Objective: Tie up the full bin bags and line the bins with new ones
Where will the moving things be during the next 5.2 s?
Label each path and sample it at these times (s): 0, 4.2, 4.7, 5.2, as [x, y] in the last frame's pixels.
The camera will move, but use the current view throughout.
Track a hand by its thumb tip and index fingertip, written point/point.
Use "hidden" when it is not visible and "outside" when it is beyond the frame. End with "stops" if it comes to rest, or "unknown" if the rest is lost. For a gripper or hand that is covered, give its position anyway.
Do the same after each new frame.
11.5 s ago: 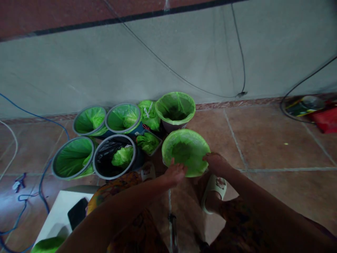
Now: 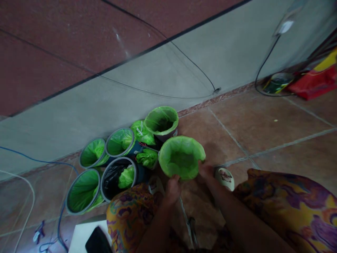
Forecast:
pale bin with green liner: [182, 158] [195, 118] stops
blue bin: [123, 180] [121, 185] [121, 188] [122, 191]
left hand: [177, 184]/[183, 181] [120, 166]/[118, 167] unknown

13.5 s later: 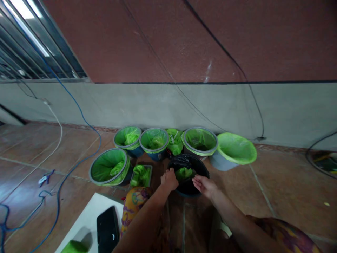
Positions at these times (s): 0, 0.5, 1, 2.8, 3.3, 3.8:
left hand: [175, 181]/[173, 172] [176, 184]/[178, 185] [177, 181]/[178, 184] [169, 165]/[169, 166] [166, 159]/[167, 159] [170, 161]/[169, 160]

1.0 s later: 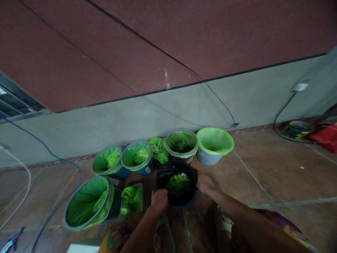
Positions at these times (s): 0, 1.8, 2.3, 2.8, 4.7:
left hand: [165, 195]/[168, 198] [156, 179]/[156, 180] [150, 174]/[152, 174] [156, 174]/[156, 174] [150, 192]/[149, 189]

